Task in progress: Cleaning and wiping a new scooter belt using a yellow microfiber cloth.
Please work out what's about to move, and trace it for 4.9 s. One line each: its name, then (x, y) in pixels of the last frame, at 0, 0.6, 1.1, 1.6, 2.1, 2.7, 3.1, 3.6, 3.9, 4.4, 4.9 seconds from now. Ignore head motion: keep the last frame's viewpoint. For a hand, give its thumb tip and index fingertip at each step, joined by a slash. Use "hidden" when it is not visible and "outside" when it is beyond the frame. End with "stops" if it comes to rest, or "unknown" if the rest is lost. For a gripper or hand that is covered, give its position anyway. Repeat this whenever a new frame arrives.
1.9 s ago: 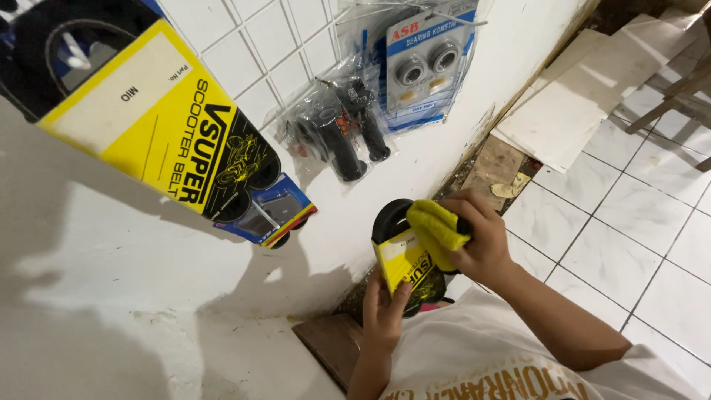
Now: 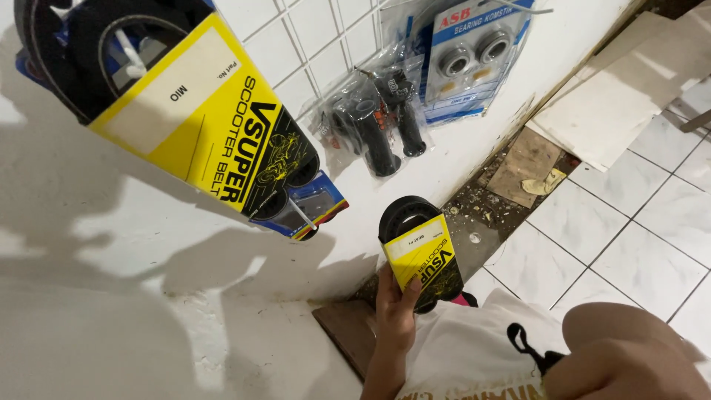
black scooter belt in yellow sleeve: (421, 256) (417, 263) (421, 266) (420, 261) (433, 251) (431, 258) (427, 260) (427, 262) (433, 257) (431, 261) (433, 264)
yellow microfiber cloth: hidden (418, 265) (430, 254) (440, 252) (461, 246) (475, 240) (454, 264) (455, 252) (448, 271) (474, 240) (472, 253)
left hand: (416, 280)/(408, 254) (426, 296)/(411, 263) (433, 302)/(413, 261) (432, 295)/(409, 261) (444, 293)/(423, 253) (437, 299)/(417, 254) (437, 302)/(418, 256) (437, 300)/(419, 257) (442, 302)/(427, 258) stops
right hand: outside/(586, 366) (415, 273)/(411, 235) (421, 264)/(418, 227) (432, 250)/(432, 225) (453, 251)/(458, 217) (480, 241)/(477, 198) (452, 267)/(456, 232) (455, 259)/(453, 219) (442, 274)/(439, 237) (473, 235)/(475, 199) (463, 254)/(470, 216)

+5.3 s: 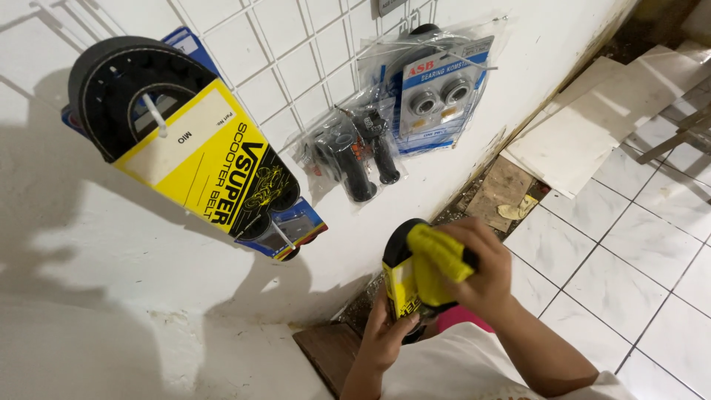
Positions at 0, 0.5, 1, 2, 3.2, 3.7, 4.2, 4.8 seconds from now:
yellow microfiber cloth: (440, 263) (443, 269) (452, 258) (437, 282) (438, 266) (448, 254) (452, 260) (419, 295)
left hand: (413, 315)/(399, 273) (413, 317)/(400, 276) (407, 314)/(393, 273) (405, 308)/(388, 266) (396, 325)/(390, 269) (389, 307)/(397, 267) (364, 309)/(414, 275) (370, 306)/(398, 278)
right hand: (436, 258)/(438, 228) (440, 264)/(439, 235) (448, 251)/(452, 223) (434, 275)/(436, 251) (436, 256)/(435, 234) (442, 247)/(448, 224) (442, 254)/(447, 229) (410, 292)/(418, 267)

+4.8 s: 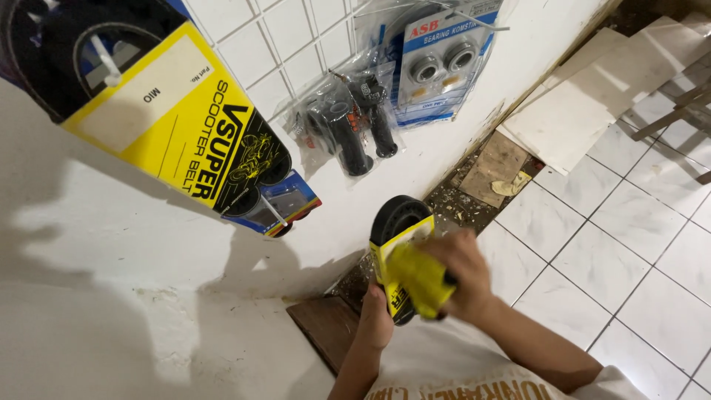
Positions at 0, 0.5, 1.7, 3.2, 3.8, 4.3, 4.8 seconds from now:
black scooter belt in yellow sleeve: (402, 258) (404, 265) (409, 269) (396, 253) (393, 245) (386, 246) (383, 243)
yellow microfiber cloth: (421, 280) (421, 269) (421, 260) (408, 264) (400, 324) (422, 287) (416, 298)
left hand: (367, 289)/(396, 260) (379, 290)/(406, 266) (377, 285)/(404, 256) (360, 272)/(393, 258) (357, 266)/(401, 248) (357, 268)/(388, 247) (355, 267)/(386, 246)
right hand: (411, 277)/(420, 251) (407, 269)/(407, 245) (416, 263)/(413, 229) (410, 271)/(404, 238) (402, 326)/(388, 303) (412, 289)/(407, 260) (422, 304)/(403, 273)

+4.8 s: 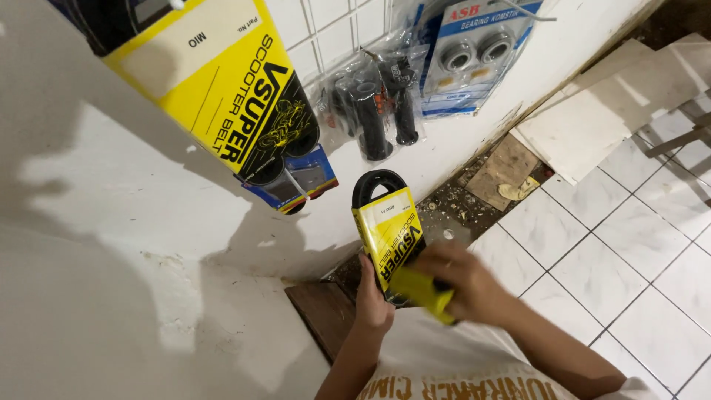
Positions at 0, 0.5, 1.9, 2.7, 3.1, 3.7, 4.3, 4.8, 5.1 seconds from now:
black scooter belt in yellow sleeve: (390, 236) (391, 237) (394, 238) (400, 245) (413, 251) (414, 250) (420, 263) stops
yellow microfiber cloth: (423, 292) (413, 312) (443, 285) (435, 278) (441, 265) (431, 276) (450, 248) (435, 272) (454, 241)
left hand: (361, 257)/(392, 239) (360, 256)/(393, 239) (357, 255)/(392, 237) (362, 264)/(401, 251) (376, 265)/(410, 254) (382, 264)/(409, 254) (393, 268)/(414, 252) (392, 269)/(417, 254) (393, 268)/(413, 248)
right hand: (428, 298)/(412, 266) (422, 318)/(400, 291) (436, 294)/(432, 268) (430, 290)/(428, 258) (435, 274)/(439, 246) (432, 288)/(419, 256) (443, 252)/(449, 216) (429, 286)/(430, 259) (445, 239)/(450, 207)

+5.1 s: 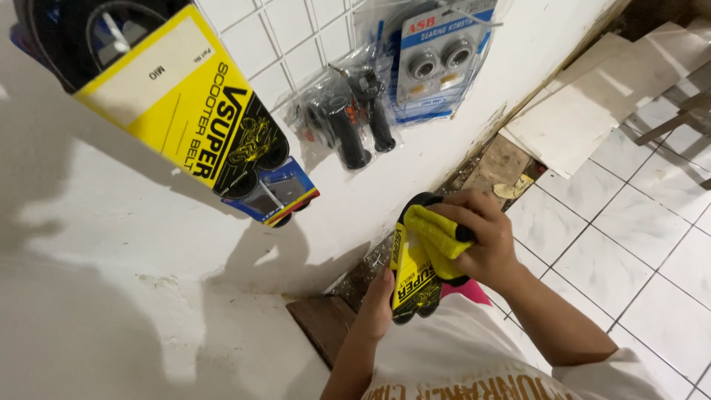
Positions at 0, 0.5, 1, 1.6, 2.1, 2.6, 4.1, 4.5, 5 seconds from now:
black scooter belt in yellow sleeve: (416, 262) (418, 266) (414, 252) (411, 258) (412, 258) (411, 259) (403, 259) (402, 256) (384, 246)
yellow microfiber cloth: (439, 239) (437, 250) (419, 268) (445, 240) (446, 241) (457, 240) (460, 240) (456, 254) (428, 331)
left hand: (387, 271)/(407, 250) (386, 270)/(415, 258) (376, 260)/(410, 252) (375, 266)/(404, 253) (375, 267)/(405, 253) (373, 265)/(406, 253) (381, 282)/(393, 253) (376, 273)/(383, 246) (362, 254)/(388, 247)
right hand: (430, 238)/(432, 207) (431, 251)/(431, 218) (414, 277)/(411, 252) (435, 238)/(437, 207) (442, 239)/(441, 208) (451, 242)/(450, 209) (455, 239)/(455, 208) (445, 255)/(443, 223) (426, 335)/(408, 310)

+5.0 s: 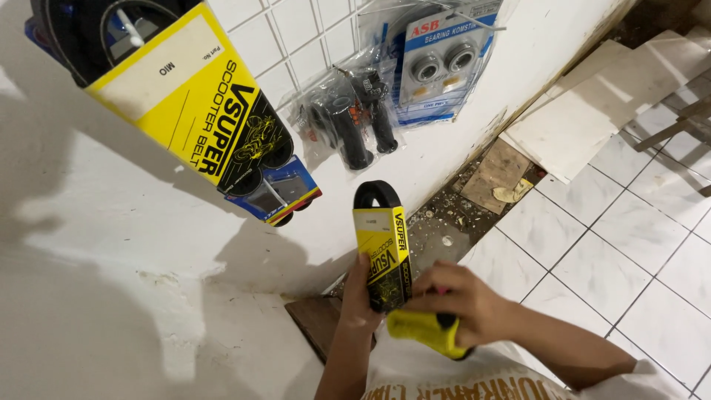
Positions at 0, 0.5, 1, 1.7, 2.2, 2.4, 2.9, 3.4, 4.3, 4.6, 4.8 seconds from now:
black scooter belt in yellow sleeve: (383, 247) (385, 250) (392, 270) (397, 279) (399, 279) (387, 260) (399, 274) (405, 263) (395, 273) (392, 260) (389, 270)
yellow microfiber cloth: (428, 331) (430, 325) (439, 307) (455, 277) (455, 269) (422, 323) (446, 284) (429, 259) (421, 235) (380, 305) (406, 233)
left hand: (362, 254)/(388, 247) (364, 254)/(390, 251) (368, 265)/(391, 256) (375, 268)/(394, 258) (377, 267)/(396, 261) (367, 261)/(391, 257) (375, 263)/(404, 258) (379, 297)/(407, 267) (368, 292)/(405, 278) (361, 276)/(389, 265) (362, 275)/(394, 268)
right hand: (426, 335)/(408, 310) (429, 328)/(408, 304) (424, 315)/(412, 291) (441, 278)/(440, 246) (447, 262)/(445, 233) (419, 321)/(412, 292) (442, 284)/(443, 259) (416, 262)/(414, 245) (409, 230)/(410, 205) (388, 303)/(367, 287) (393, 240)/(393, 213)

